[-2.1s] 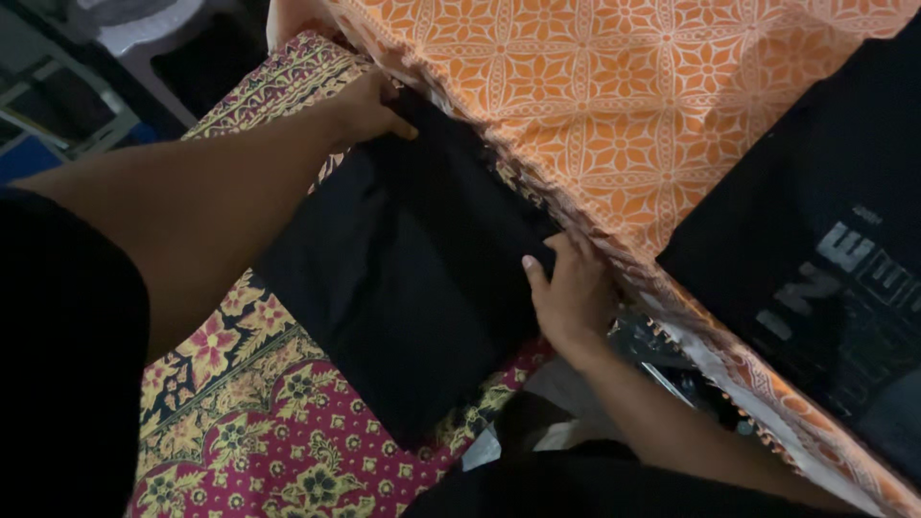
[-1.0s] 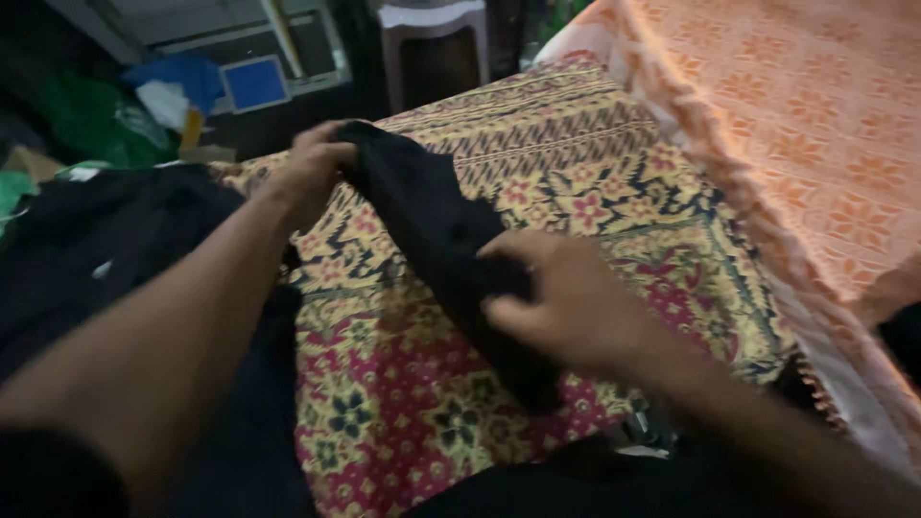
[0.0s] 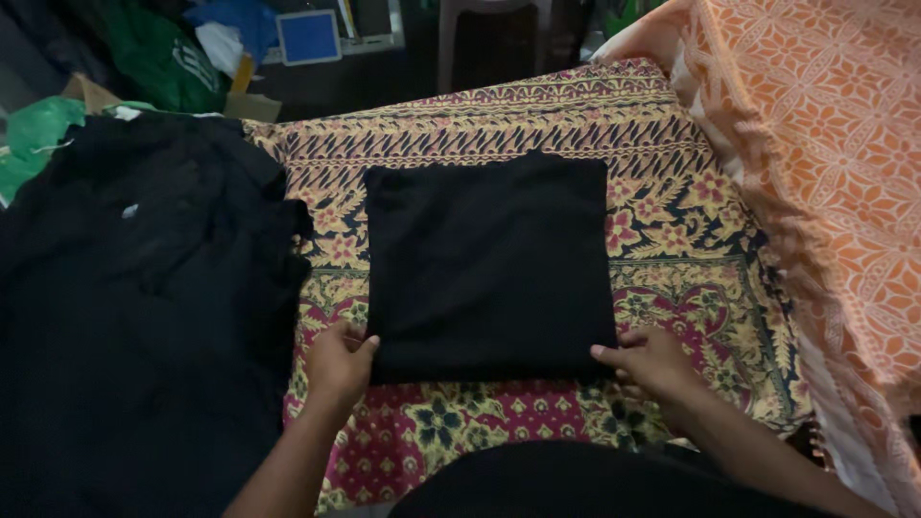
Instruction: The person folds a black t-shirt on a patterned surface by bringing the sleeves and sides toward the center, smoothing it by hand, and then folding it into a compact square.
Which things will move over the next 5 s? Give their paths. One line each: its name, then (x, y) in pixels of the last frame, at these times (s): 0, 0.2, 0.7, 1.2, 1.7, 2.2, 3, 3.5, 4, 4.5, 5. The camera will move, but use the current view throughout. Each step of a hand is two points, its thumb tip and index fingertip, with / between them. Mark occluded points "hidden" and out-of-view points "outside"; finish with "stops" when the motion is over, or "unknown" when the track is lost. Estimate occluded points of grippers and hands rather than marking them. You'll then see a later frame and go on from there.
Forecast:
black t-shirt with white HOUSEOFSMITH logo: (489, 270) (489, 278) (522, 301) (520, 305) (521, 305) (519, 310) (521, 300) stops
left hand: (376, 341)/(366, 340) (378, 352)/(366, 350) (420, 424)/(416, 415) (428, 434)/(407, 411) (450, 423)/(441, 436) (413, 414)/(405, 411) (407, 400)/(413, 402) (405, 403)/(409, 407) (446, 358)/(421, 329) (489, 384)/(438, 327) (484, 250)/(464, 204)
right hand: (597, 353)/(614, 349) (596, 355)/(602, 353) (659, 371)/(673, 386) (650, 376)/(675, 393) (659, 369)/(664, 368) (659, 355)/(659, 363) (650, 356)/(660, 374) (654, 347)/(670, 381) (619, 337)/(627, 302) (588, 282)/(606, 232) (510, 240)/(518, 191)

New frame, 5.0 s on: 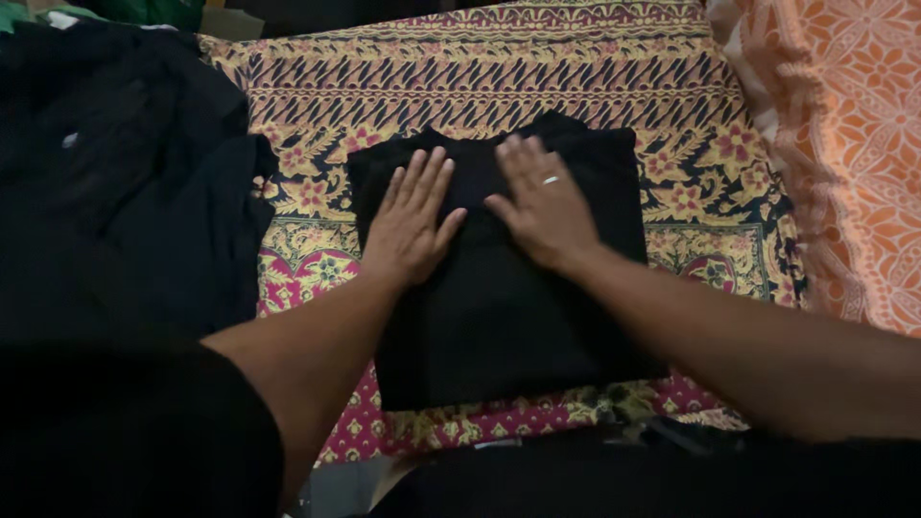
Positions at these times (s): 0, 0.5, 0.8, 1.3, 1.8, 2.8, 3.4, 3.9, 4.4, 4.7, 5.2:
left hand: (461, 212)/(443, 157) (464, 273)/(442, 223) (422, 284)/(395, 234) (431, 403)/(404, 340) (479, 385)/(471, 325) (420, 185)/(390, 132) (428, 209)/(394, 163) (423, 312)/(399, 260) (382, 446)/(382, 387) (473, 378)/(466, 315) (409, 330)/(382, 276)
right hand: (491, 203)/(506, 147) (496, 268)/(503, 214) (560, 239)/(587, 187) (620, 325)/(651, 271) (529, 358)/(533, 305) (541, 173)/(564, 119) (530, 198)/(550, 148) (564, 268)/(591, 213) (628, 395)/(633, 345) (517, 366)/(518, 301) (555, 263)/(585, 214)

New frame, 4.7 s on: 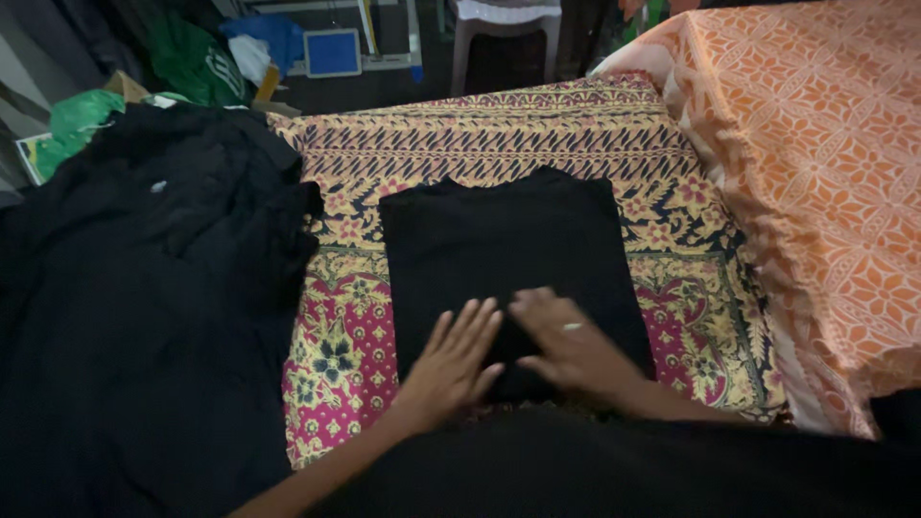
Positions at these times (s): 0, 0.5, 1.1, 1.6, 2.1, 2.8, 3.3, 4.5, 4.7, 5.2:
black t-shirt with white HOUSEOFSMITH logo: (512, 288) (512, 288) (512, 288) (512, 288) (520, 303) (537, 280) (585, 231) (506, 322) (506, 321) (506, 296)
left hand: (495, 368)/(487, 316) (437, 333)/(414, 290) (450, 302)/(427, 259) (424, 435)/(431, 378) (412, 400)/(398, 358) (677, 230)/(609, 205) (494, 182)/(519, 196) (412, 342)/(392, 324) (412, 327)/(381, 315) (402, 226)/(385, 213)
right hand: (533, 358)/(531, 301) (560, 274)/(582, 234) (567, 262)/(587, 218) (610, 367)/(607, 316) (616, 281)/(624, 287) (632, 227)/(604, 231) (485, 236)/(481, 225) (620, 385)/(626, 368) (625, 341)/(637, 347) (589, 204)/(597, 198)

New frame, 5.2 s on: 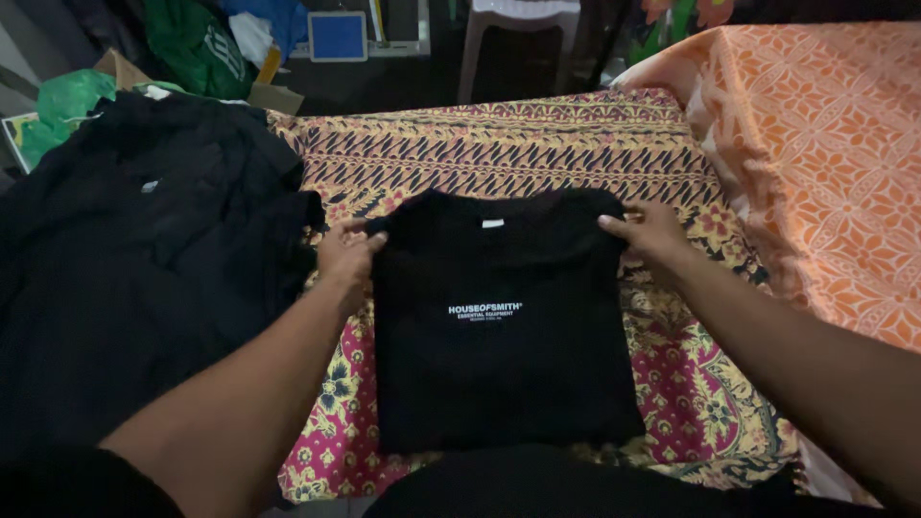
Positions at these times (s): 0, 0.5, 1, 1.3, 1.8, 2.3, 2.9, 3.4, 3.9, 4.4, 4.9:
black t-shirt with white HOUSEOFSMITH logo: (501, 322) (498, 324) (498, 314) (497, 313) (500, 323) (496, 329) (496, 331) (494, 347) (501, 346) (501, 346) (507, 335)
left hand: (393, 241)/(375, 224) (374, 221)/(369, 218) (380, 222)/(372, 214) (375, 219)/(364, 212) (381, 392)/(372, 390) (389, 426)/(376, 428) (364, 426)/(361, 421) (376, 454)/(367, 458) (495, 405)/(483, 344) (408, 293)/(372, 249) (401, 237)/(396, 234)
right hand: (598, 230)/(606, 221) (594, 214)/(603, 201) (593, 204)/(594, 204) (601, 206)/(603, 207) (615, 373)/(625, 372) (611, 397)/(617, 403) (634, 403)/(632, 394) (630, 426)/(637, 436) (505, 418)/(502, 363) (598, 256)/(615, 235) (617, 222)/(609, 233)

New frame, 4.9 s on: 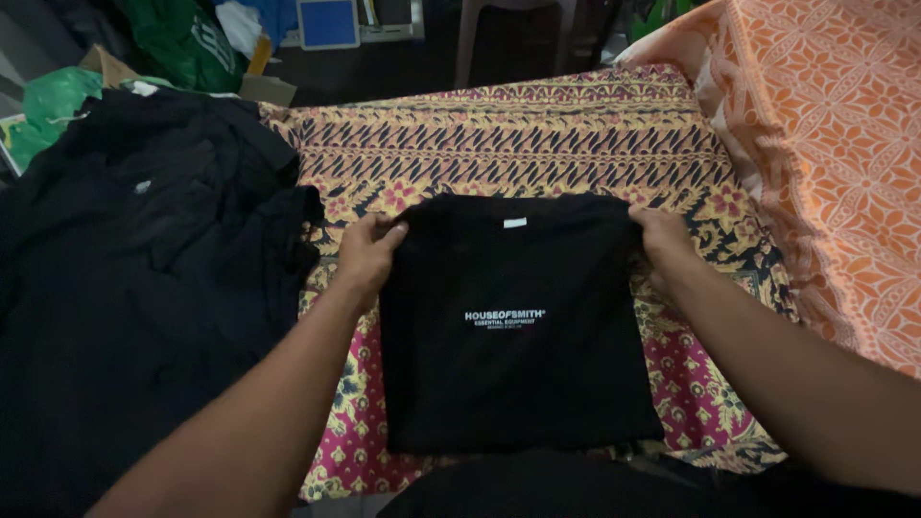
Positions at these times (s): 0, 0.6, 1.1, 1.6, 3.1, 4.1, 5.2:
black t-shirt with white HOUSEOFSMITH logo: (515, 325) (513, 325) (515, 318) (513, 319) (512, 326) (512, 326) (516, 304)
left hand: (405, 228)/(399, 226) (392, 232)/(384, 219) (395, 211)/(392, 210) (379, 225)/(378, 221) (480, 398)/(442, 326) (459, 385)/(431, 331) (384, 221)/(381, 226)
right hand: (625, 207)/(617, 218) (607, 211)/(610, 207) (610, 204)/(610, 199) (608, 206)/(608, 205) (573, 303)/(604, 250) (585, 342)/(605, 294) (610, 188)/(622, 177)

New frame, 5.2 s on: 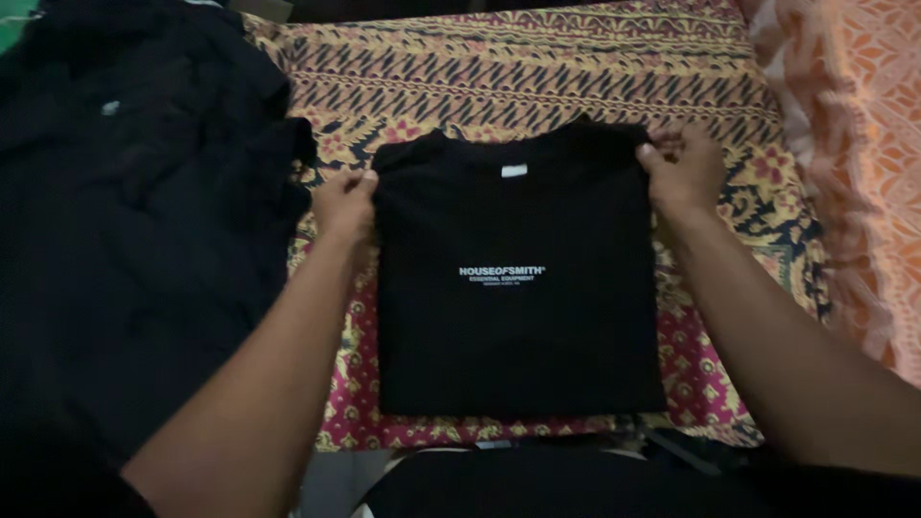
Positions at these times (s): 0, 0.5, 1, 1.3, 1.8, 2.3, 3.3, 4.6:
black t-shirt with white HOUSEOFSMITH logo: (517, 276) (522, 282) (525, 301) (517, 306) stops
left hand: (378, 170)/(376, 175) (392, 172)/(385, 181) (422, 180)/(382, 152) (476, 260)/(452, 202) (436, 235)/(405, 186) (477, 369)/(459, 307) (463, 263)/(434, 212) (366, 151)/(358, 132)
right hand: (639, 152)/(655, 140) (634, 167)/(649, 161) (594, 182)/(617, 147) (561, 230)/(573, 172) (558, 271)/(579, 213) (539, 349)/(559, 289) (548, 238)/(577, 181) (561, 310)/(595, 257)

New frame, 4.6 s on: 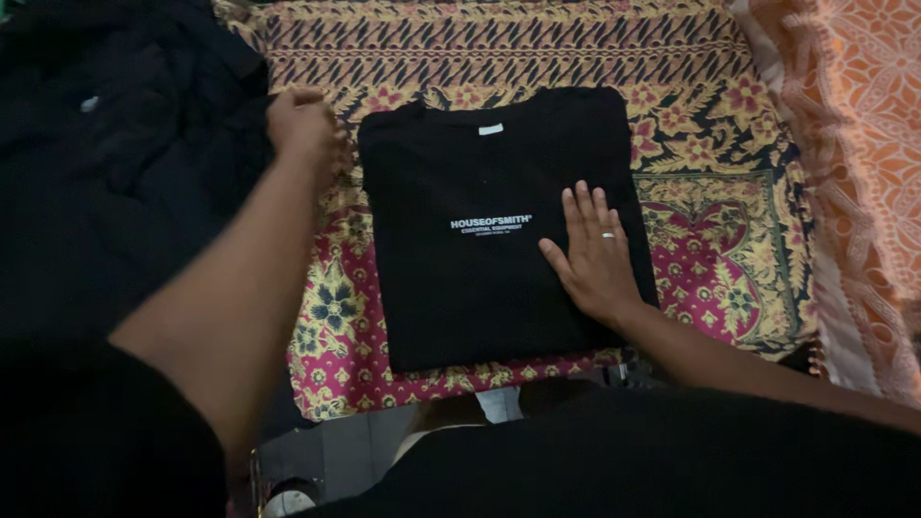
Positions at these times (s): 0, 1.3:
left hand: (340, 111)/(330, 94) (408, 181)/(374, 142)
right hand: (542, 244)/(569, 191) (546, 138)/(580, 92)

